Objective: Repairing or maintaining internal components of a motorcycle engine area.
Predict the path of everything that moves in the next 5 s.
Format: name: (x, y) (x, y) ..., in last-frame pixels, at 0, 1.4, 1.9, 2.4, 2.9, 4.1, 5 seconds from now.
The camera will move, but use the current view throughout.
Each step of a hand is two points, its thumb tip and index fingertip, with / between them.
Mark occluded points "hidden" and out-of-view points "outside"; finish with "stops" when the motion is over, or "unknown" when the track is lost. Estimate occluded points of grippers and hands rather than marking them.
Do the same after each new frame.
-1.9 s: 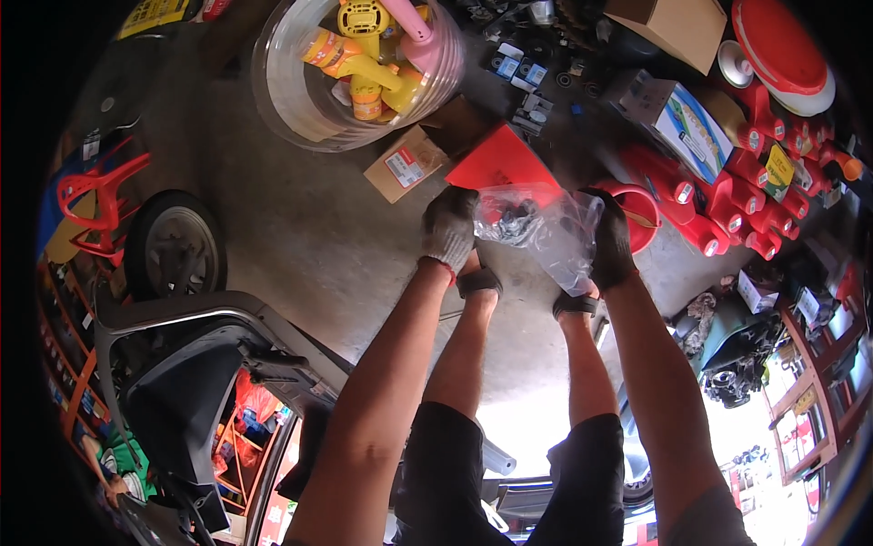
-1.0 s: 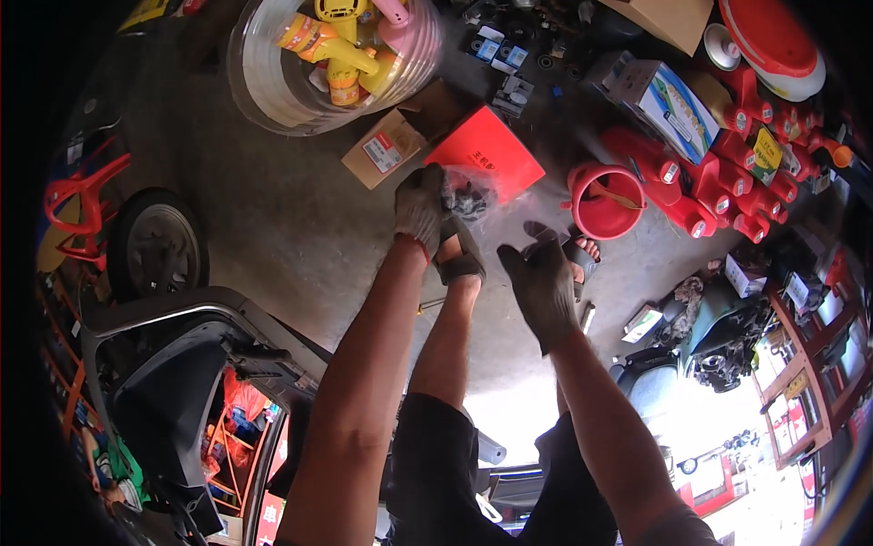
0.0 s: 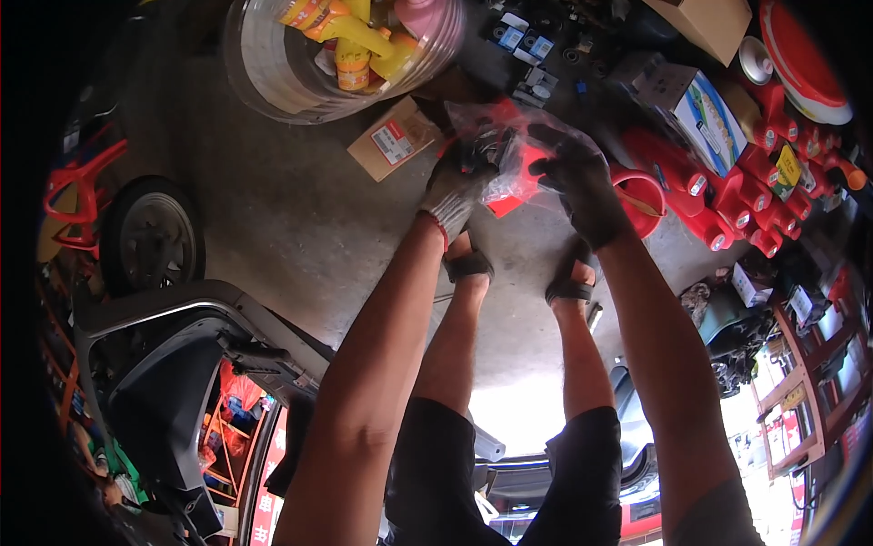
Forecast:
clear plastic bag: (516, 153) (543, 171) (542, 195) (532, 211) (534, 215) (512, 207) (548, 86)
black engine part with metal fitting: (488, 150) (506, 181) (520, 207) (520, 216) (531, 218) (523, 208) (627, 280)
left hand: (499, 165)/(487, 136) (507, 175)/(496, 156) (512, 182)/(512, 178) (474, 196)/(480, 197) (496, 218)/(490, 209) (463, 207)/(469, 212) (436, 99)/(451, 94)
right hand: (546, 161)/(540, 130) (529, 162)/(532, 146) (550, 178)/(536, 167) (540, 193)/(527, 194) (551, 198)/(542, 195) (556, 204)/(533, 201) (642, 308)/(638, 293)

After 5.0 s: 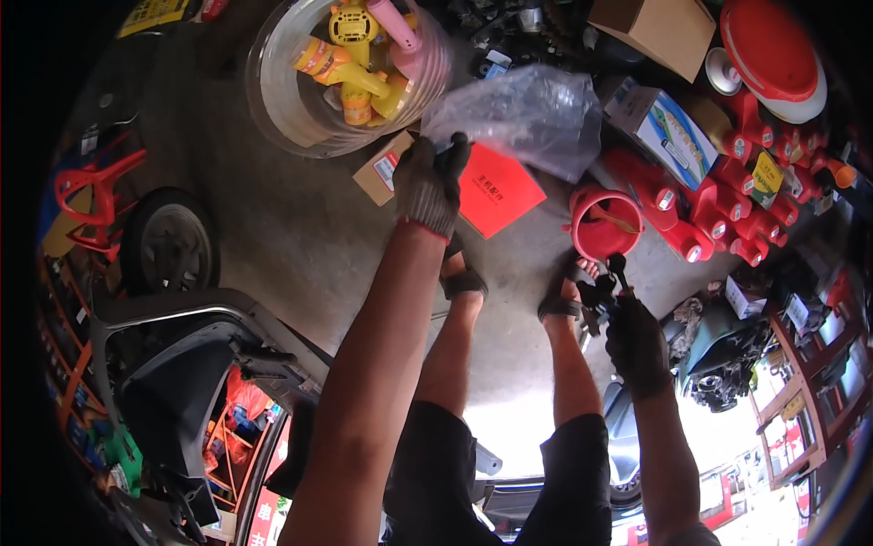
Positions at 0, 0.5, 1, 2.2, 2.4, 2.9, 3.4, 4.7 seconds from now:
black engine part with metal fitting: (602, 292) (566, 305) (541, 406) outside outside outside outside (349, 296)
left hand: (421, 135)/(435, 129) (487, 229)/(495, 215) (541, 393)/(524, 356) outside outside outside outside (506, 532)/(517, 523)
right hand: (616, 317)/(613, 304) (607, 302)/(589, 307) (562, 396)/(554, 386) outside outside outside outside (326, 306)/(328, 293)

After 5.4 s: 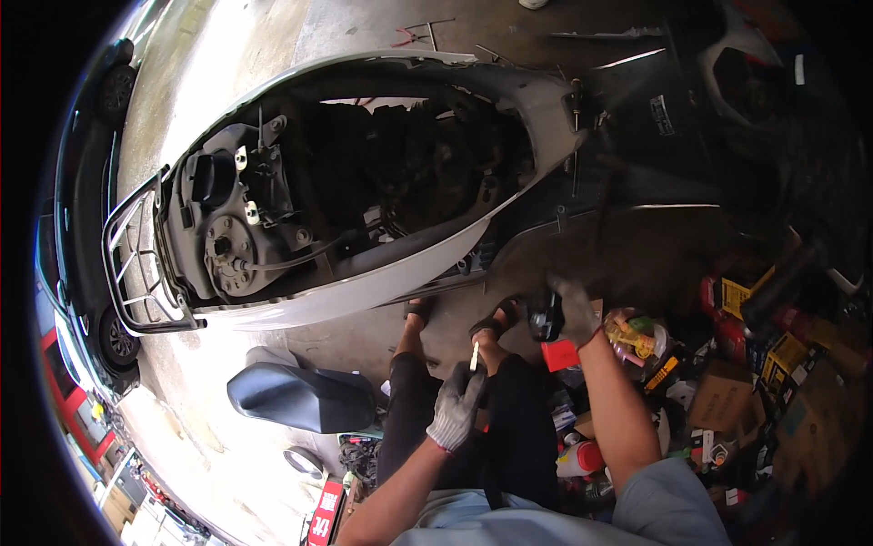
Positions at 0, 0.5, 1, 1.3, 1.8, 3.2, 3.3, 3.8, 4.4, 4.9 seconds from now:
black engine part with metal fitting: (547, 319) (478, 425) (493, 440) (467, 449) (499, 497) (490, 466) (487, 470) (491, 493) (500, 501) (490, 504)
small thin metal tool: (475, 356) (472, 340) (503, 376) (645, 496) (531, 527) (539, 488) (536, 486) (528, 495) (538, 500) (541, 508)
left hand: (480, 378)/(479, 376) (465, 419)/(465, 351) (484, 453)/(506, 424) (455, 449)/(479, 429) (485, 506)/(513, 475) (496, 466)/(515, 444) (498, 472)/(518, 440) (492, 512)/(531, 441) (491, 515)/(538, 450) (489, 521)/(530, 438)
right hand: (547, 275)/(539, 279) (470, 411)/(463, 400) (544, 448)/(547, 433) (633, 515)/(629, 501) (559, 529)/(545, 524) (555, 497)/(536, 493) (551, 495)/(529, 493) (540, 505)/(524, 499) (556, 502)/(535, 510) (546, 525)/(560, 508)

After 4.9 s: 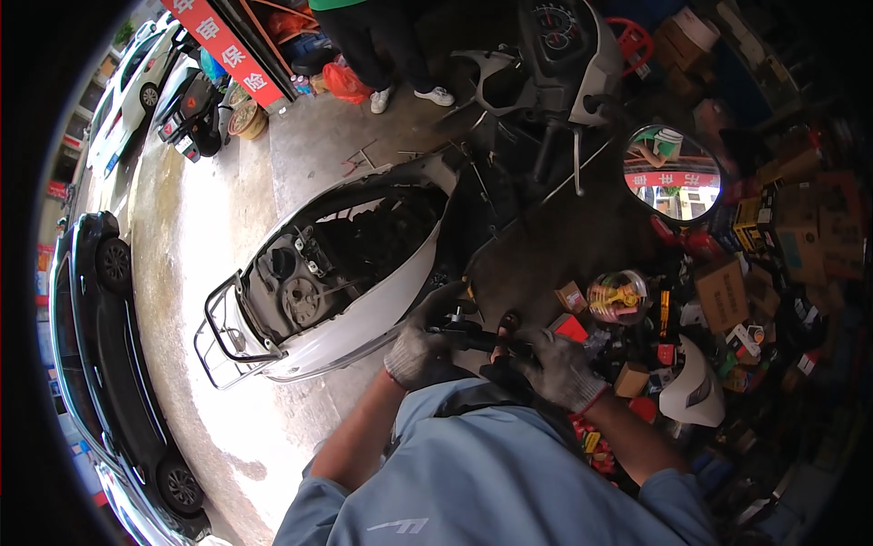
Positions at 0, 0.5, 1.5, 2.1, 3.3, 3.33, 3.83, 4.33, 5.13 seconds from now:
black engine part with metal fitting: (464, 336) (468, 335) (434, 323) (446, 332) (475, 339) (475, 339) (426, 329) (467, 324) (486, 372)
small thin metal tool: (507, 343) (520, 347) (552, 337) (506, 346) hidden hidden (544, 340) (536, 274) (527, 226)
left hand: (464, 340)/(462, 287) (474, 349)/(469, 288) (434, 330)/(431, 283) (443, 338)/(445, 290) (478, 349)/(476, 290) (477, 348)/(476, 290) (428, 328)/(424, 297) (472, 320)/(475, 320) (488, 367)/(484, 364)
right hand: (518, 354)/(525, 344) (522, 348)/(518, 360) (549, 345)/(551, 339) (515, 350)/(523, 346) (520, 343)/(516, 351) (519, 343)/(515, 350) (555, 356)/(546, 359) (491, 331)/(482, 333) (517, 209)/(521, 213)

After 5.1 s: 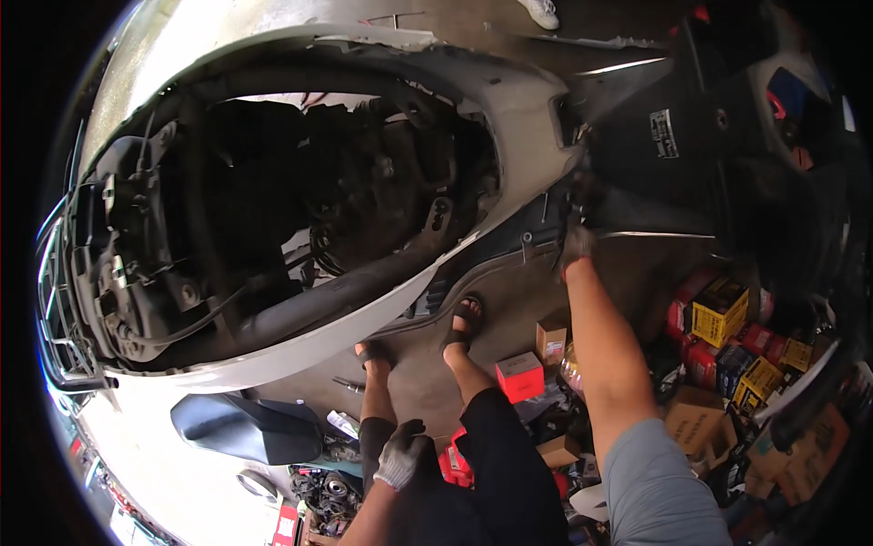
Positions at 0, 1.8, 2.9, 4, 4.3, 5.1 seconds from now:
black engine part with metal fitting: (419, 440) (339, 485) hidden hidden hidden (165, 29)
left hand: (424, 438)/(419, 423) (326, 496)/(326, 475) unknown
right hand: (566, 214)/(566, 221) (339, 488)/(345, 473) unknown

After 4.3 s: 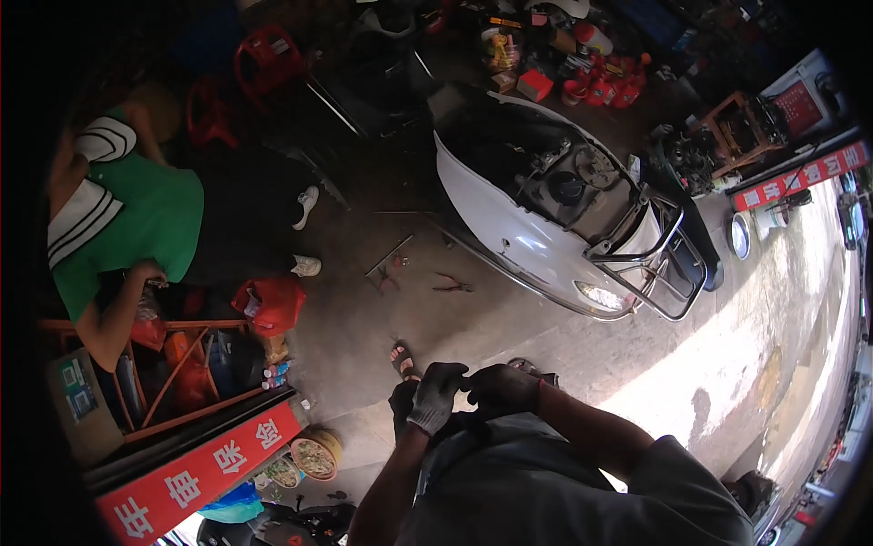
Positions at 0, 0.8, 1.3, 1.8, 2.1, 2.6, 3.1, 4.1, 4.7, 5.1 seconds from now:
black engine part with metal fitting: (465, 385) (467, 304) (473, 283) (477, 274) (481, 271) stops
left hand: (453, 378)/(459, 370) (467, 295)/(473, 293) (474, 273)/(480, 275) (477, 262)/(483, 263) (478, 262)/(486, 262) (482, 263)/(489, 262) (482, 263)/(489, 262) (486, 260)/(492, 261) (489, 257)/(495, 258) (479, 256)/(486, 259)
right hand: (472, 406)/(467, 395) (471, 303)/(461, 303) (478, 278)/(473, 282) (483, 274)/(479, 277) (490, 268)/(484, 270) (491, 268)/(486, 272) (488, 269)/(486, 272) (488, 266)/(501, 268) (492, 263)/(495, 267) (496, 258)/(492, 253)

